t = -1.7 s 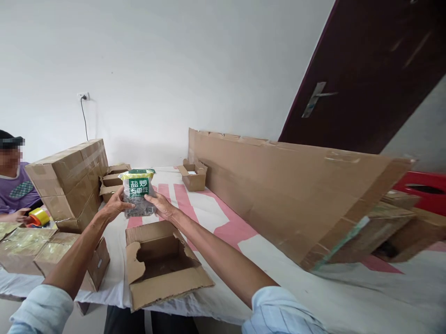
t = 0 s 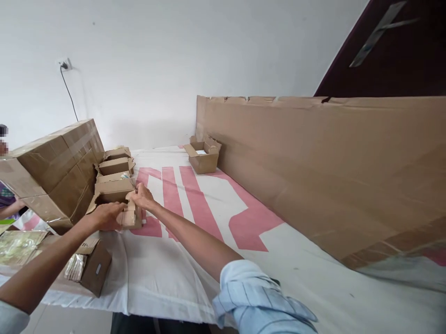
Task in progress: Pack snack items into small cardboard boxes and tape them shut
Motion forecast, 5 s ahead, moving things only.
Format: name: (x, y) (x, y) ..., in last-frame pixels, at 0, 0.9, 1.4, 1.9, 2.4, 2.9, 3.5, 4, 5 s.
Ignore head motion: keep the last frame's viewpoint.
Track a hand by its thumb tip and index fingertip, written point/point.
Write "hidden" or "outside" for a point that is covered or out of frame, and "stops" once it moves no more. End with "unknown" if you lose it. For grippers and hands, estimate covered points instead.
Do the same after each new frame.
small cardboard box: (116, 204) (111, 187) (83, 208) stops
small taped cardboard box: (85, 265) (85, 265) (86, 274) (137, 275) (136, 272) (140, 275) (140, 276) (141, 274) (152, 278)
green utility knife: (240, 276) (240, 276) (242, 274) (243, 272) (174, 267) (104, 269) (102, 269) (139, 273) (213, 280)
left hand: (120, 228)/(126, 211) (117, 198)/(116, 184) (70, 304)/(94, 245) (150, 272)/(147, 239) (99, 271)/(102, 264) (106, 287)/(111, 267) (105, 284)/(111, 262) (100, 286)/(110, 264) (133, 316)/(126, 249)
right hand: (130, 195)/(134, 191) (199, 243)/(197, 233) unknown

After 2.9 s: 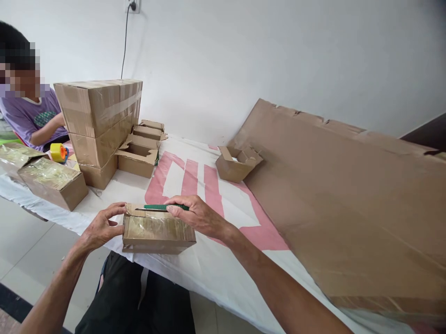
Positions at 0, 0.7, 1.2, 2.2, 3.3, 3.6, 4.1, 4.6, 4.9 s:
small taped cardboard box: (157, 230) (157, 231) (157, 230) (168, 236) (176, 242) (176, 237) stops
green utility knife: (164, 208) (155, 208) (183, 222) (241, 251) stops
red and clear snack bag: hidden hidden hidden (168, 236) (197, 189) (175, 188) (167, 171) (173, 145) (169, 156)
left hand: (128, 227)/(133, 215) (128, 225)/(133, 211) (122, 225)/(131, 213) (149, 255)/(152, 206) (144, 226)/(146, 193) (149, 190)/(158, 179) (156, 184)/(150, 163) (159, 159)/(160, 148) (157, 165)/(158, 156)

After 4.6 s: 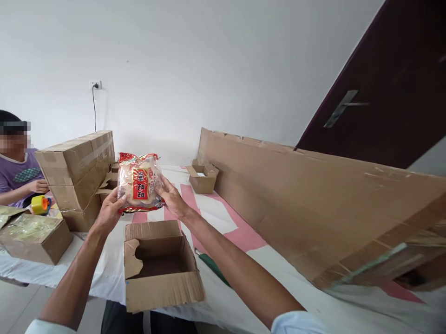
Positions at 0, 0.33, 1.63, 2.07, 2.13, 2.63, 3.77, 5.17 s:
small taped cardboard box: (161, 263) (161, 263) (161, 263) (161, 263) (161, 263) (161, 263) (166, 264) (137, 213)
red and clear snack bag: (139, 183) (141, 190) (143, 183) (145, 193) (144, 194) (145, 192) (124, 200) hidden
left hand: (129, 196)/(131, 186) (132, 200)/(133, 192) (138, 196)/(138, 193) (138, 203)/(138, 199) (139, 204)/(138, 200) (140, 204)/(139, 200) (122, 191)/(119, 192) (119, 227)/(124, 230)
right hand: (153, 186)/(151, 172) (152, 195)/(150, 183) (152, 183)/(148, 187) (152, 191)/(150, 197) (153, 191)/(151, 197) (154, 193)/(153, 198) (179, 238)/(172, 225) (164, 201)/(161, 201)

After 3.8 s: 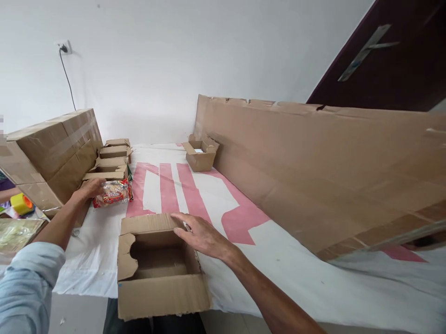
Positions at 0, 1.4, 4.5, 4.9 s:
small taped cardboard box: (162, 263) (126, 207) (109, 186) (109, 186)
small taped cardboard box: (17, 236) (17, 236) (135, 266) (143, 255)
left hand: (109, 182)/(105, 184) (106, 226)/(113, 227) (167, 268)/(165, 233) (111, 234)/(113, 229)
right hand: (175, 230)/(167, 216) (156, 191)/(153, 189) (221, 261)/(220, 259) (220, 258)/(220, 256)

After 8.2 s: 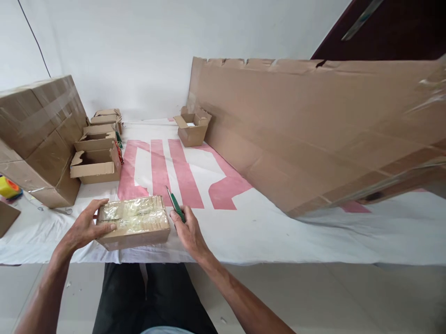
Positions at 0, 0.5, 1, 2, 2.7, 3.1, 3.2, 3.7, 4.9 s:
small taped cardboard box: (134, 222) (138, 222) (142, 223) (146, 222) (145, 222) (145, 222) (144, 222) (142, 224) (136, 231)
green utility knife: (176, 206) (164, 186) (179, 195) (174, 186) (170, 191) (169, 191) (169, 191) (171, 191) (140, 217)
left hand: (114, 221)/(108, 202) (115, 229)/(112, 239) (107, 219)/(114, 214) (113, 226)/(113, 223) (109, 223)/(109, 228) (106, 221)/(108, 228) (105, 222)/(108, 229) (108, 228)/(102, 223) (114, 238)/(119, 223)
right hand: (172, 210)/(175, 216) (158, 192)/(155, 195) (171, 200)/(174, 201) (170, 190)/(173, 192) (168, 197)/(172, 197) (168, 196)/(172, 198) (168, 196)/(172, 199) (167, 195)/(171, 197) (144, 218)/(142, 220)

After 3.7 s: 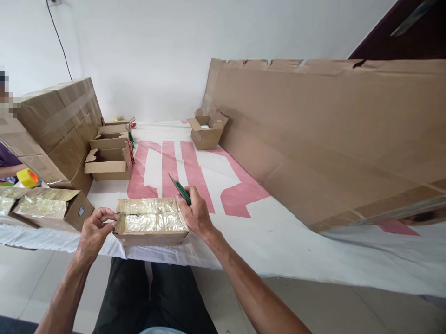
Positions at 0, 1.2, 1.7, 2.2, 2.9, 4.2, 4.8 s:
small taped cardboard box: (151, 221) (145, 227) (145, 227) (147, 225) (149, 223) (150, 224) (154, 228)
green utility knife: (182, 191) (150, 213) (137, 209) (152, 209) (209, 192) (219, 225) hidden
left hand: (118, 221)/(113, 216) (123, 232)/(129, 218) (121, 232)/(128, 216) (119, 233)/(127, 215) (124, 233)/(129, 208) (129, 241)/(129, 203) (132, 244)/(131, 204)
right hand: (177, 195)/(181, 197) (154, 214)/(152, 217) (146, 207)/(152, 210) (162, 204)/(166, 207) (208, 197)/(209, 203) (161, 227)/(168, 230) (179, 212)/(184, 216)

